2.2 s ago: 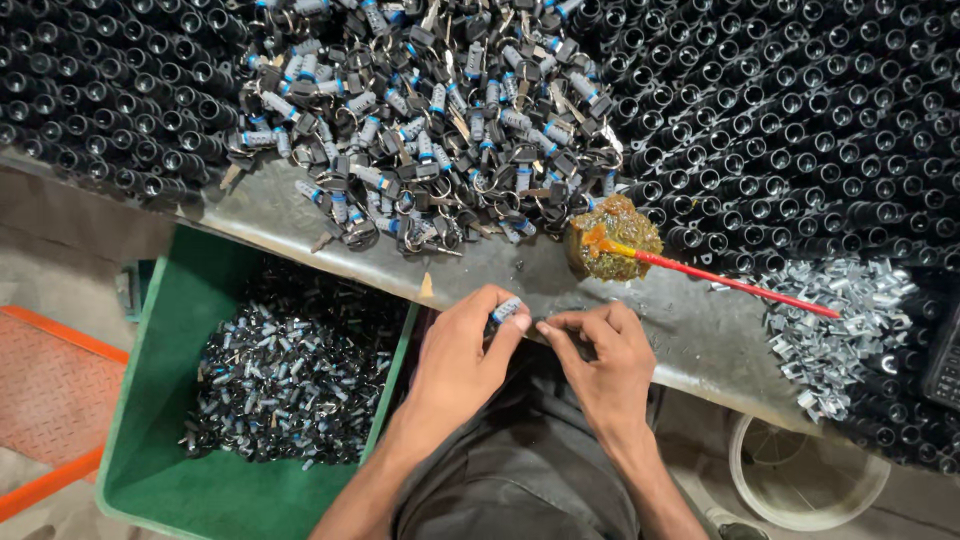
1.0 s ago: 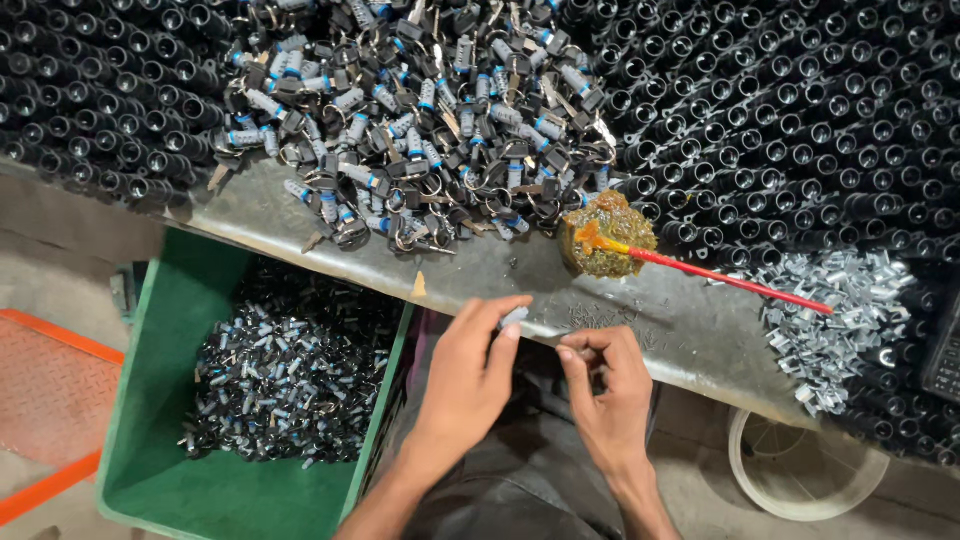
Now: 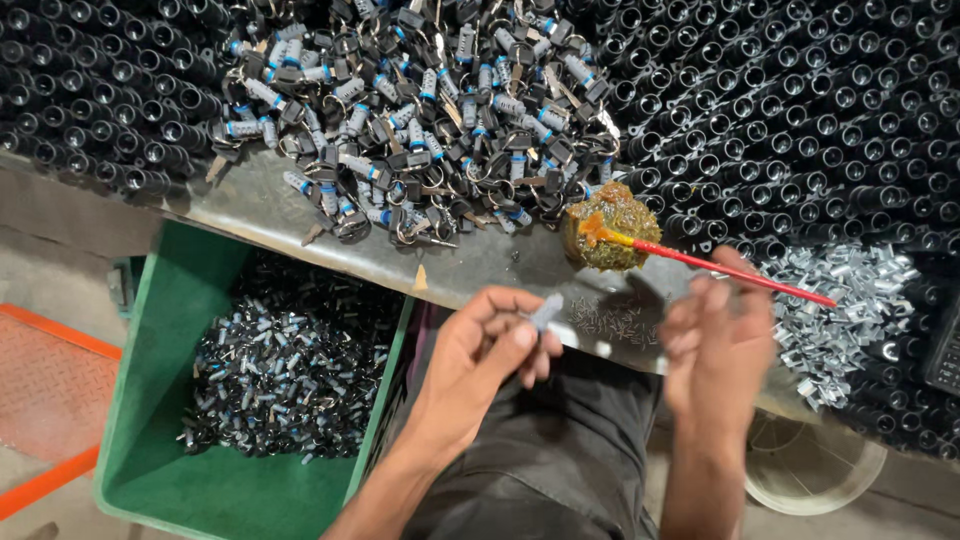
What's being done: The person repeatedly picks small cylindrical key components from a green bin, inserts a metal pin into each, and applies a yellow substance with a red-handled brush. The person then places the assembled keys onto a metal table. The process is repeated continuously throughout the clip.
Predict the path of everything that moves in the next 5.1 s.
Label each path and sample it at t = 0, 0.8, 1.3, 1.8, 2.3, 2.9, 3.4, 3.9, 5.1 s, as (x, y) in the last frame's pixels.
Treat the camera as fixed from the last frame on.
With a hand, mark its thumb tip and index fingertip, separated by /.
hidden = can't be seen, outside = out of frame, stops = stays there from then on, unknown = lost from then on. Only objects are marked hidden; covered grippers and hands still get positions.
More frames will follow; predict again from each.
red-handled brush: (711, 267) (742, 266) (717, 258) (717, 258) (717, 258) (717, 258) (717, 258) (717, 258) (792, 300)
grey lock cylinder with keys: (545, 312) (521, 315) hidden hidden hidden hidden hidden hidden hidden
grey lock cylinder with keys: (378, 216) (378, 216) (378, 216) (378, 216) (378, 216) (365, 228) (353, 239) (505, 358) (559, 271)
left hand: (529, 331)/(543, 313) (494, 315)/(537, 301) (458, 484)/(449, 454) (476, 458)/(466, 424) (464, 432)/(456, 396) (388, 251)/(384, 227) (360, 249)/(341, 224) (495, 366)/(520, 351) (532, 280)/(549, 277)
right hand: (711, 287)/(720, 262) (693, 297)/(675, 295) (580, 407)/(572, 389) (570, 423)/(559, 406) (509, 335)/(512, 303) (528, 344)/(538, 337) (539, 371)/(548, 371) (552, 390)/(563, 381) (778, 303)/(781, 288)

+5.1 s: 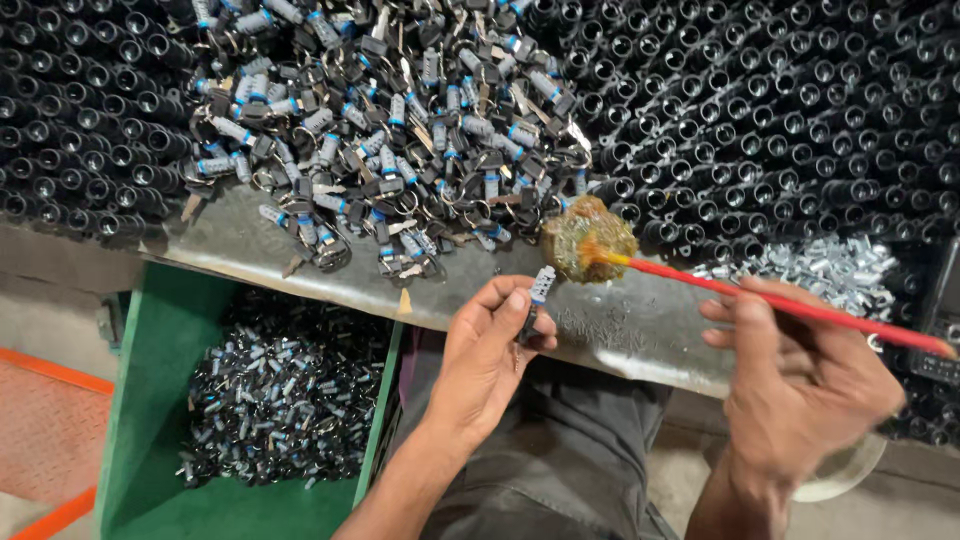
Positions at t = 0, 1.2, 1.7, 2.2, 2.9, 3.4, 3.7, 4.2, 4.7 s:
red-handled brush: (773, 300) (706, 262) (706, 262) (706, 262) (761, 283) (745, 299) (725, 281) (703, 267) (703, 267)
grey lock cylinder with keys: (390, 258) hidden (500, 362) (521, 372) (536, 286) (547, 284) (504, 303) hidden hidden
grey lock cylinder with keys: hidden (421, 259) (421, 259) (421, 259) (421, 259) (421, 259) (421, 259) (421, 259) (430, 299)
left hand: (517, 295)/(534, 290) (410, 264)/(393, 251) (494, 375)/(504, 357) (505, 384)/(525, 368) (514, 304)/(527, 293) (513, 296)/(533, 293) (483, 309)/(511, 286) (406, 283)/(405, 256) (435, 309)/(430, 288)
right hand: (760, 303)/(761, 288) (497, 349)/(499, 323) (528, 382)/(536, 374) (533, 387)/(543, 381) (729, 273)/(730, 259) (741, 295)/(734, 289) (711, 300)/(695, 295) (532, 359)/(532, 325) (553, 374)/(553, 363)

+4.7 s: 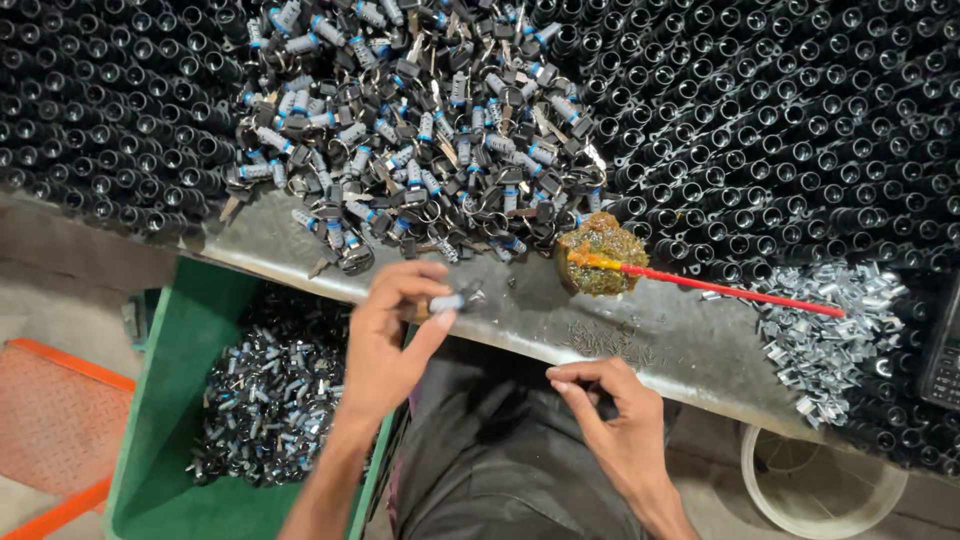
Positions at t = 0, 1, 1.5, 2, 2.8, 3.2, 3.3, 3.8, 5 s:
red-handled brush: (711, 287) (711, 287) (742, 304) (711, 294) (652, 287) stops
grey lock cylinder with keys: (446, 303) (546, 381) (548, 289) (520, 316) hidden hidden hidden hidden hidden
tangled pair of lock cylinders with keys: hidden hidden hidden hidden (438, 266) (435, 263) (474, 363) (495, 332) (542, 400)
left hand: (450, 314)/(446, 294) (529, 391)/(549, 381) (525, 303)/(543, 295) (507, 322)/(542, 311) (446, 279)/(427, 273) (412, 261)/(424, 258) (429, 274)/(456, 271) (442, 304)/(462, 274) (531, 421)/(529, 381)
right hand: (560, 386)/(561, 375) (556, 402)/(575, 389) (725, 300)/(727, 291) (684, 316)/(678, 305) (569, 380)/(573, 365) (586, 377)/(591, 378) (574, 375)/(580, 371) (521, 385)/(531, 378) (558, 416)/(564, 402)

